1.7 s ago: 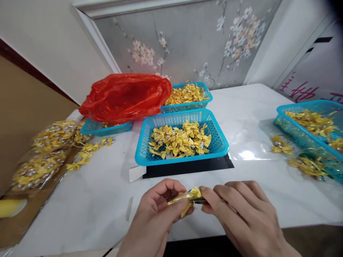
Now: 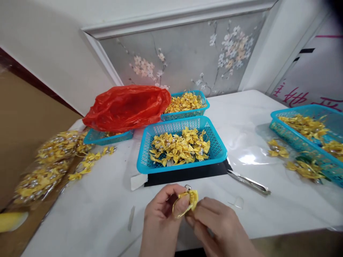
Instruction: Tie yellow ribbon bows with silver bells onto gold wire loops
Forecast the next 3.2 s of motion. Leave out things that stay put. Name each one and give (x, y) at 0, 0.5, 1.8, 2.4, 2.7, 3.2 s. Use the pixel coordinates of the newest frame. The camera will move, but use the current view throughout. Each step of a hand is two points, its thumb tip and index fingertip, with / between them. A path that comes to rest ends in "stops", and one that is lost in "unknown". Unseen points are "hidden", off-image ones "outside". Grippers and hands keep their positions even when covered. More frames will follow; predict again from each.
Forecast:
yellow ribbon bow with silver bell and gold loop: (191, 198) (196, 199) (189, 200) (187, 224) (179, 223) (176, 218)
left hand: (192, 194)/(186, 195) (195, 205)/(184, 186) (193, 199)/(194, 202) (181, 231)/(194, 225) (172, 207)/(178, 203) (183, 203)/(178, 202)
right hand: (195, 214)/(193, 233) (201, 197)/(202, 214) (201, 199)/(195, 201) (193, 212)/(195, 227) (193, 212)/(195, 227) (187, 217)/(186, 201)

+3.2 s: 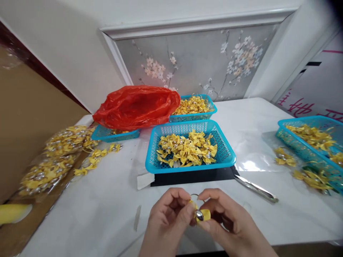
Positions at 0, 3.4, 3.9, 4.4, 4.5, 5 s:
yellow ribbon bow with silver bell and gold loop: (199, 213) hidden (67, 182) stops
yellow ribbon bow with silver bell and gold loop: hidden hidden hidden (186, 158) (178, 181) (183, 196)

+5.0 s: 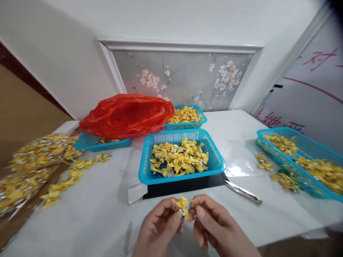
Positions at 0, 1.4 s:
left hand: (184, 212)/(183, 207) (140, 189)/(143, 192)
right hand: (199, 204)/(195, 206) (222, 213)/(216, 215)

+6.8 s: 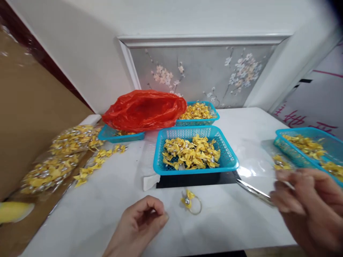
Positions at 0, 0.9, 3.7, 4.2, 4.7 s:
thin needle with yellow thread: hidden (220, 215) (218, 208) stops
left hand: (168, 212)/(162, 214) (224, 218)/(224, 230) unknown

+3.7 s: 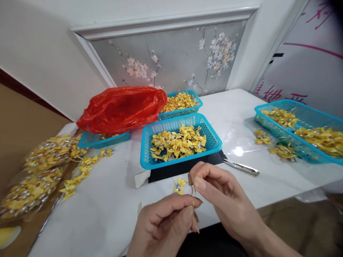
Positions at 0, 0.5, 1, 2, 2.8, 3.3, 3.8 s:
yellow ribbon bow with silver bell and gold loop: (180, 186) (180, 186) (180, 186) (180, 186) (185, 184) (200, 200) (205, 225)
thin needle with yellow thread: (193, 193) (193, 193) (193, 193) (218, 189) (197, 188) (199, 194) (201, 202)
right hand: (195, 180)/(200, 194) (197, 177)/(201, 192) (195, 176)/(200, 192) (236, 162)/(241, 174) (201, 183)/(197, 192) (206, 187)/(201, 201) (204, 195)/(192, 196)

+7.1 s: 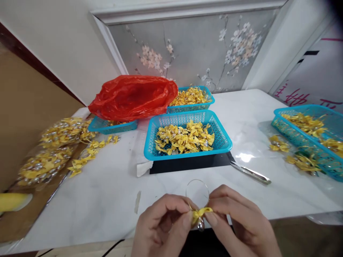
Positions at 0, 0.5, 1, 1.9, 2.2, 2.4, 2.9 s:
yellow ribbon bow with silver bell and gold loop: (200, 217) (198, 214) (197, 212) (179, 197) (183, 194) (178, 195) (195, 203)
right hand: (208, 211)/(206, 223) (206, 207)/(209, 228) (209, 209)/(206, 223) (208, 200)/(194, 202) (206, 202)/(192, 199) (204, 205)/(192, 203) (212, 203)/(199, 208)

